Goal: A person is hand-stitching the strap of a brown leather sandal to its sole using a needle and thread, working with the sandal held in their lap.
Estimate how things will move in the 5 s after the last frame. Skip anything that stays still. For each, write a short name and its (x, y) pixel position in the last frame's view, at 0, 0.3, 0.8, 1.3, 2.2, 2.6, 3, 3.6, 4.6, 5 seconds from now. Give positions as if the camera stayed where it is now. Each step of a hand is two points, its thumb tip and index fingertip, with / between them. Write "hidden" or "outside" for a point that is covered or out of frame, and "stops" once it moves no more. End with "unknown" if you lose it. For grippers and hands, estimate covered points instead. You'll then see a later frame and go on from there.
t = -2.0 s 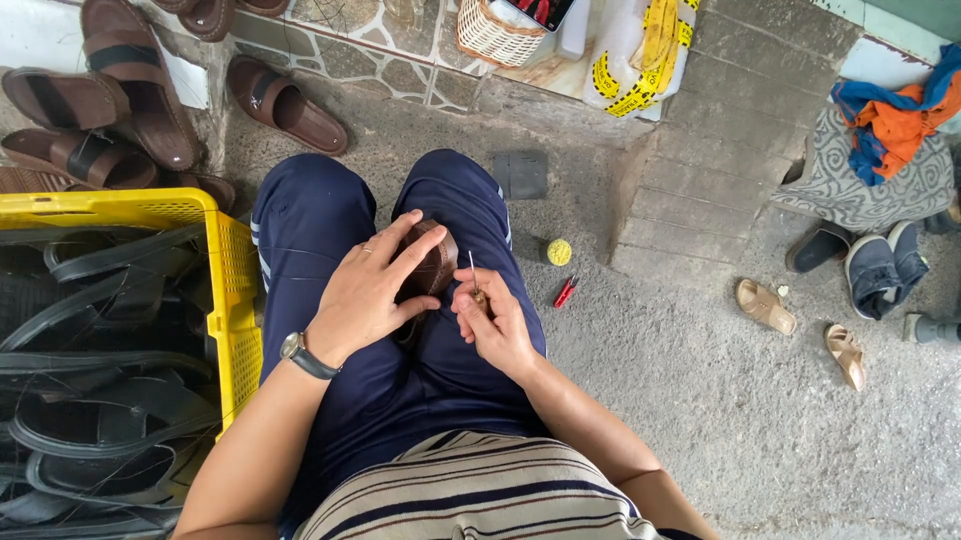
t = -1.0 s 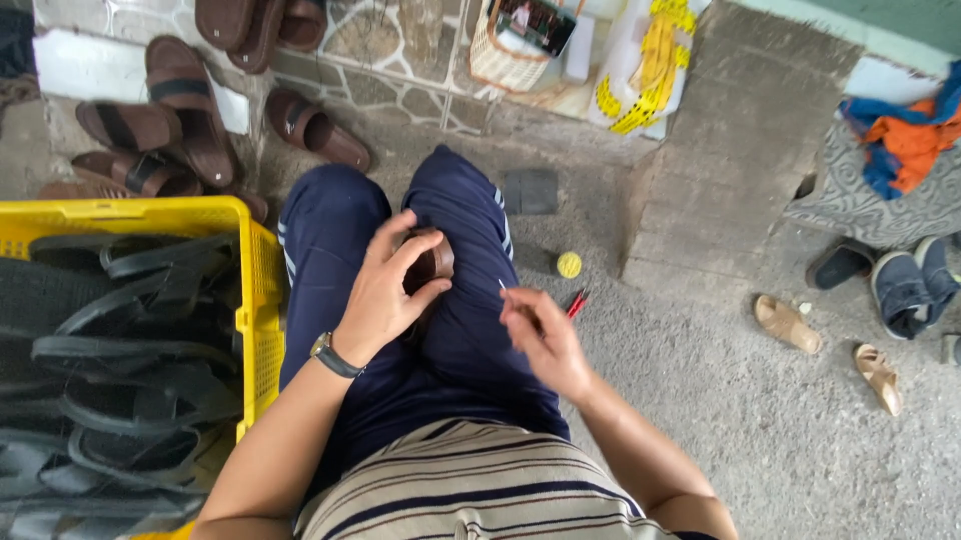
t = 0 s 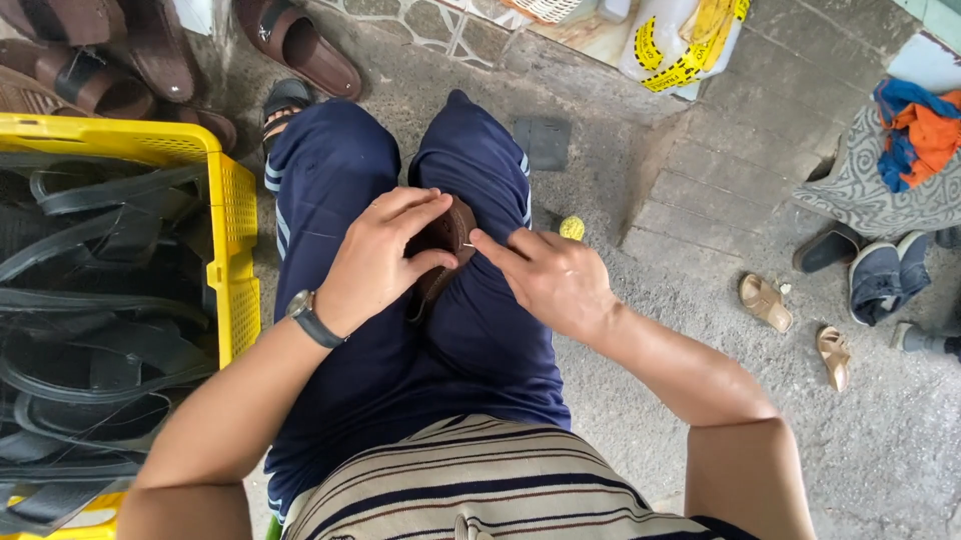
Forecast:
brown leather sandal: (444, 243) (434, 228) (433, 229) (433, 229) (433, 229) (433, 229) (433, 229) (433, 229) (433, 229) (453, 216)
stitching awl needle: (475, 246) (457, 235) (474, 252) (484, 266) (504, 295) (483, 282) (464, 270) (468, 245) (469, 247) (463, 255)
thin sewing thread: hidden hidden hidden hidden hidden (374, 237) (370, 237) (365, 238) (288, 299) (342, 219)
left hand: (457, 257)/(450, 199) (456, 256)/(447, 195) (450, 296)/(450, 296) (454, 269)/(445, 228) (421, 264)/(410, 245) (257, 209)/(250, 157) (365, 204)/(394, 231) (221, 193)/(179, 169) (422, 255)/(442, 243) (464, 245)/(476, 224)
right hand: (511, 253)/(471, 235) (492, 250)/(454, 226) (474, 255)/(463, 233) (484, 270)/(467, 248) (475, 302)/(483, 299) (819, 227)/(825, 218) (489, 224)/(436, 219) (491, 245)/(472, 236) (470, 253)/(466, 232) (576, 269)/(519, 245)

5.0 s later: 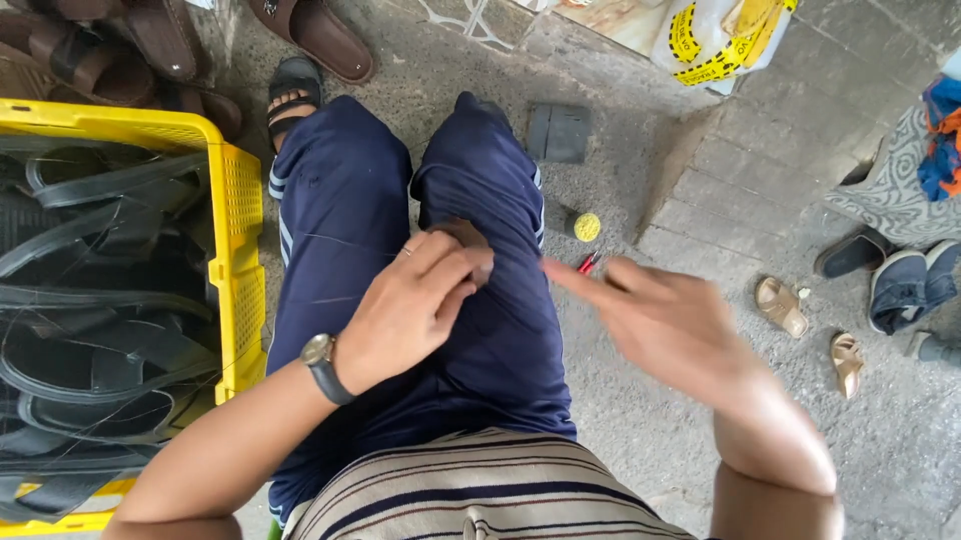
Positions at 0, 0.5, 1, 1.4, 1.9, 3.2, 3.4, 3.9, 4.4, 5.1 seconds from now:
brown leather sandal: (466, 247) (445, 258) (469, 255) (449, 267) (449, 267) (444, 249) (442, 245) (465, 232) (441, 258) (441, 258)
stitching awl needle: (475, 283) (466, 298) (724, 297) (890, 296) (474, 283) (468, 258) (482, 263) hidden hidden hidden
thin sewing thread: (345, 245) (420, 310) (328, 278) (396, 256) hidden (344, 188) (344, 214) (355, 226) (427, 300) (434, 277)
left hand: (476, 275)/(490, 254) (440, 335)/(448, 247) (486, 261)/(475, 261) (196, 215)/(164, 207) (381, 217)/(408, 255) (454, 281)/(431, 259) (435, 300)/(446, 299) (479, 273)/(487, 256) (434, 321)/(439, 235) (414, 283)/(390, 271)
right hand: (596, 305)/(535, 276) (458, 298)/(448, 294) (590, 409)/(592, 408) (949, 276)/(930, 275) (485, 252)/(450, 241) (484, 266)/(479, 255) (488, 271)/(479, 248) (591, 272)/(517, 253) (464, 282)/(448, 284) (547, 281)/(559, 272)

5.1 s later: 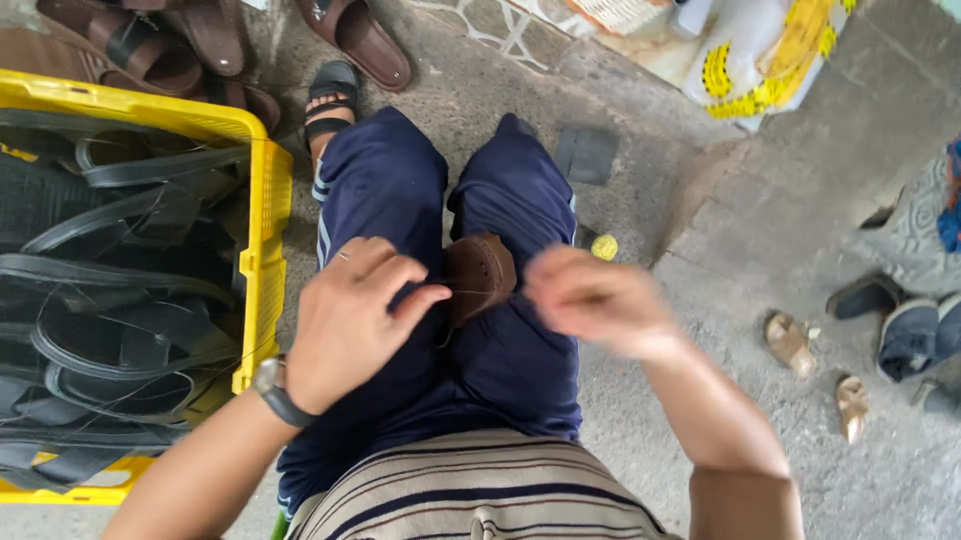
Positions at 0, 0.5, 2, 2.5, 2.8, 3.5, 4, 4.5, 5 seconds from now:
brown leather sandal: (479, 276) (479, 276) (479, 253) (479, 318) (483, 336) (506, 346) (515, 355) (505, 357) (491, 354)
stitching awl needle: hidden (546, 279) (506, 263) (547, 323) (560, 381) (556, 376) (570, 393) (586, 410) (578, 396)
thin sewing thread: (468, 291) (461, 282) (365, 228) (425, 300) (338, 338) (403, 352) (349, 410) (367, 384) (355, 372)
left hand: (449, 295)/(427, 282) (433, 293)/(426, 236) (492, 283)/(483, 239) (361, 295)/(364, 294) outside (530, 418)/(544, 408) (526, 403)/(518, 355) (526, 399)/(539, 365) (492, 405)/(530, 363)
right hand: (578, 305)/(589, 297) (546, 295)/(554, 293) (556, 265)/(512, 254) (560, 332)/(546, 302) (559, 393)/(562, 358) (554, 380)/(556, 351) (571, 407)/(549, 385) (546, 404)/(541, 402) (540, 391)/(536, 390)

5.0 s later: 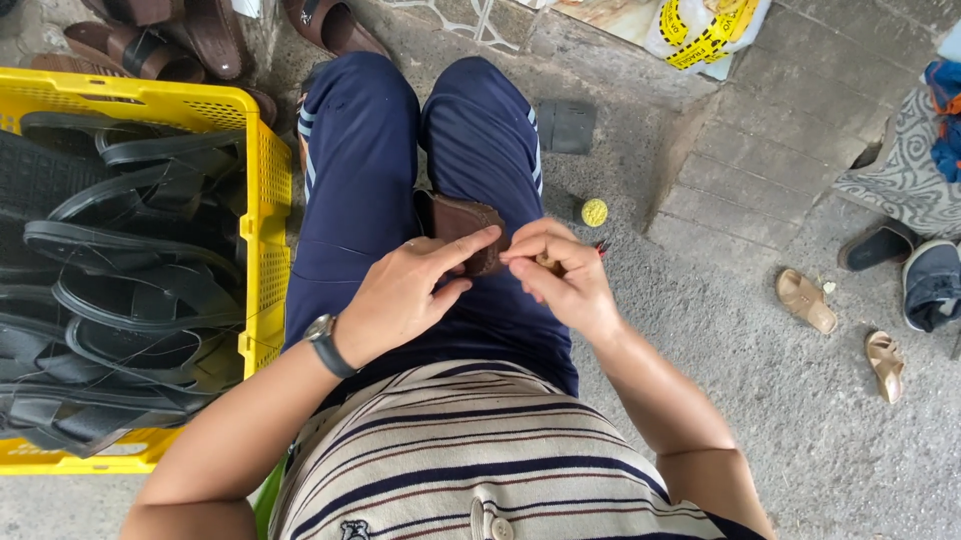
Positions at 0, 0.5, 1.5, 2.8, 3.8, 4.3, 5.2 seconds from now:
brown leather sandal: (459, 229) (460, 232) (463, 232) (472, 214) (478, 221) (463, 228) (458, 230)
stitching awl needle: (547, 264) (534, 288) (533, 267) (497, 229) (516, 250) (543, 254) (738, 288)
thin sewing thread: (338, 262) (329, 271) (455, 248) (347, 208) (345, 230) (483, 253) (622, 244)
left hand: (468, 284)/(496, 230) (445, 306)/(483, 235) (436, 253)/(422, 253) (492, 248)/(484, 212) (490, 263)/(488, 212) (451, 287)/(469, 217) (359, 208)/(345, 212)
right hand: (511, 264)/(506, 262) (500, 305)/(517, 300) (513, 283)/(512, 231) (524, 243)/(501, 229) (537, 269)/(518, 250) (510, 258)/(505, 259) (857, 219)/(877, 226)

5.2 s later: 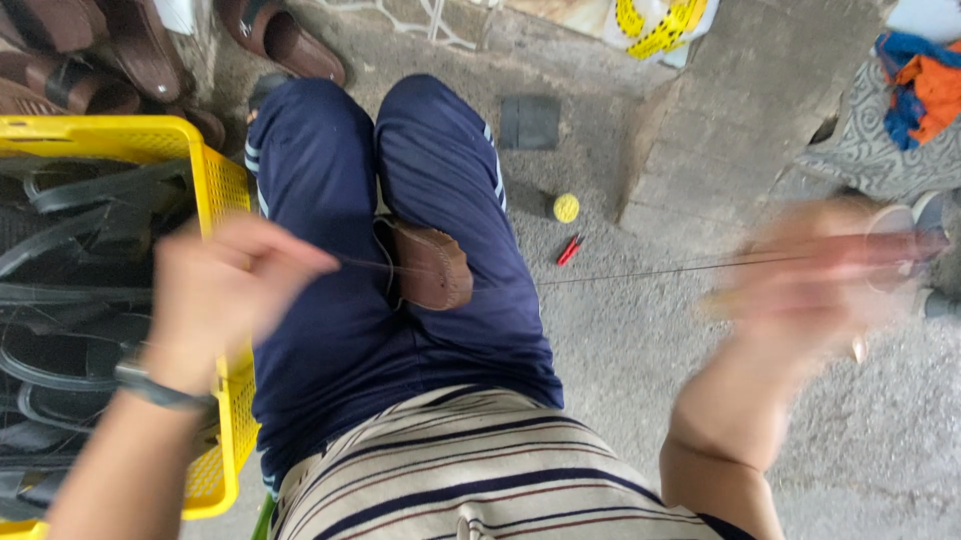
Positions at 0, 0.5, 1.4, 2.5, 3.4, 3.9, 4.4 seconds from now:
stitching awl needle: (721, 305) (486, 291) (460, 275) (462, 280) (528, 289) (459, 307) hidden
thin sewing thread: (601, 276) (413, 274) (386, 287) (312, 278) (302, 273) (421, 313) (402, 276)
left hand: (322, 253)/(307, 259) (386, 277)/(380, 300) (287, 242)/(291, 214) (463, 310)/(435, 284) (464, 299)/(465, 248) (421, 325)/(406, 265) (373, 293)/(354, 248)
right hand: (835, 234)/(854, 237) (481, 282)/(462, 254) (501, 271)/(468, 270) (482, 291)/(465, 275) (600, 301)/(521, 280) (444, 319)/(439, 310) (528, 267)/(527, 246)

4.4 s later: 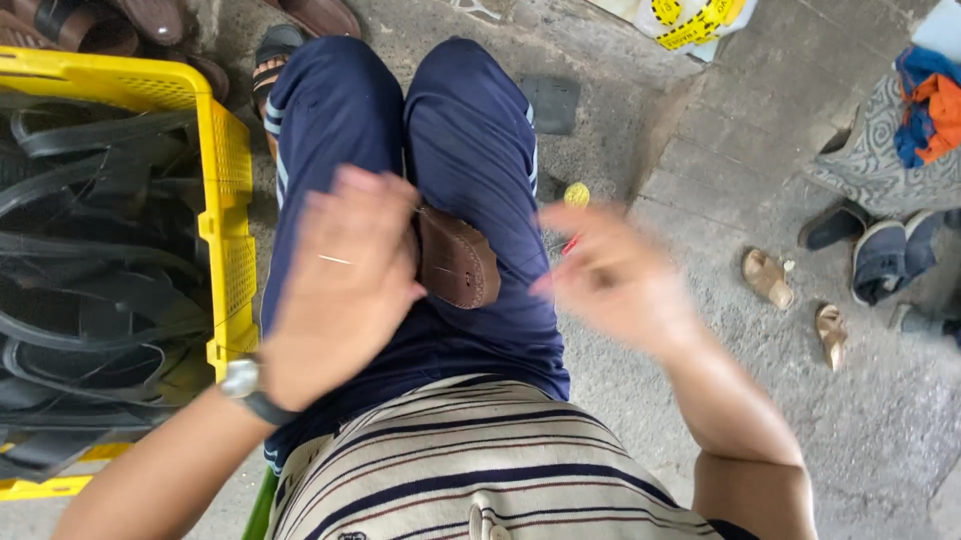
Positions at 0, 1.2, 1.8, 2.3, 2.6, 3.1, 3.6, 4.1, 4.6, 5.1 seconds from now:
stitching awl needle: hidden (498, 277) (496, 278) (508, 287) (516, 293) (524, 278) (537, 259) (489, 272) stops
thin sewing thread: (438, 272) (332, 261) (330, 261) (344, 272) (327, 279) (436, 280) (482, 158) (492, 156) (393, 278) (324, 268)
left hand: (401, 285)/(389, 237) (475, 299)/(472, 259) (475, 317)/(452, 317) (495, 298)/(504, 256) (487, 293)/(476, 242) (443, 302)/(428, 263) (414, 295)/(401, 234) (411, 246)/(425, 229) (192, 207)/(175, 184) (493, 312)/(470, 266)
right hand: (566, 275)/(569, 254) (543, 278)/(509, 274) (515, 285)/(506, 273) (624, 303)/(533, 269) (527, 316)/(510, 281) (493, 286)/(518, 279) (535, 269)/(524, 231) (494, 262)/(461, 255) (531, 272)/(491, 265) (527, 276)/(493, 271)

